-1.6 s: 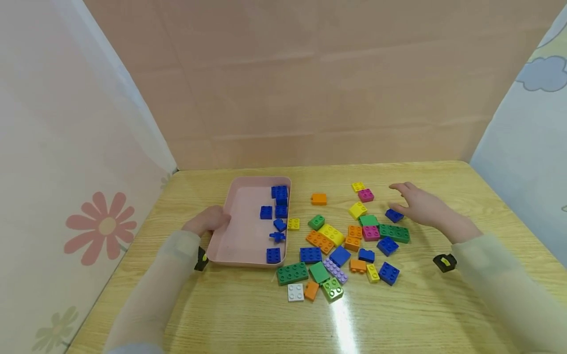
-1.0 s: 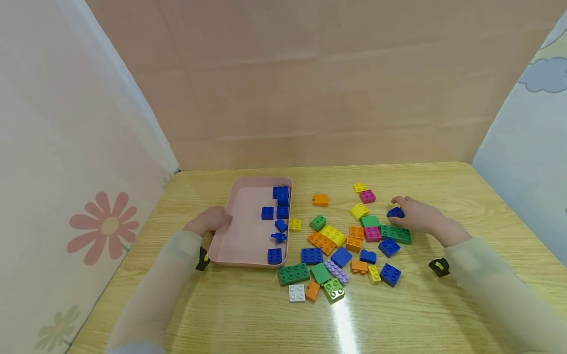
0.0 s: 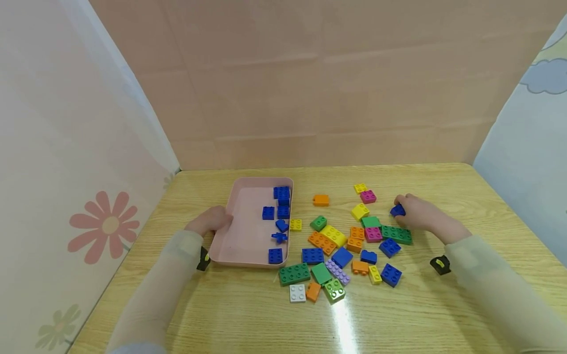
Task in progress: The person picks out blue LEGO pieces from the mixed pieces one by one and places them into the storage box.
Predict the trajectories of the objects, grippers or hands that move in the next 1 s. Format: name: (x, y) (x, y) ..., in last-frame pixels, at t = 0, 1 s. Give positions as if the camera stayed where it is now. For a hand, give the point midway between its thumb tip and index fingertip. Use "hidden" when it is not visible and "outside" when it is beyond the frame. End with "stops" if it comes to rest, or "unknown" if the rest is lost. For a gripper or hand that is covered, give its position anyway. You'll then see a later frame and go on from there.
blue square brick: (398, 210) (372, 190)
right hand: (404, 213) (374, 194)

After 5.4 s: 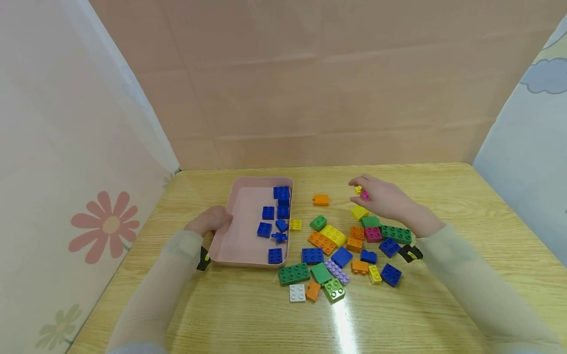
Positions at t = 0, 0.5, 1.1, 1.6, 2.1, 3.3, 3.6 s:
blue square brick: (390, 248) (390, 248) (390, 246) (390, 248) (388, 250) (362, 225) (342, 218)
right hand: (356, 195) (383, 221) (392, 250) (394, 253) (394, 257) (367, 231) (346, 224)

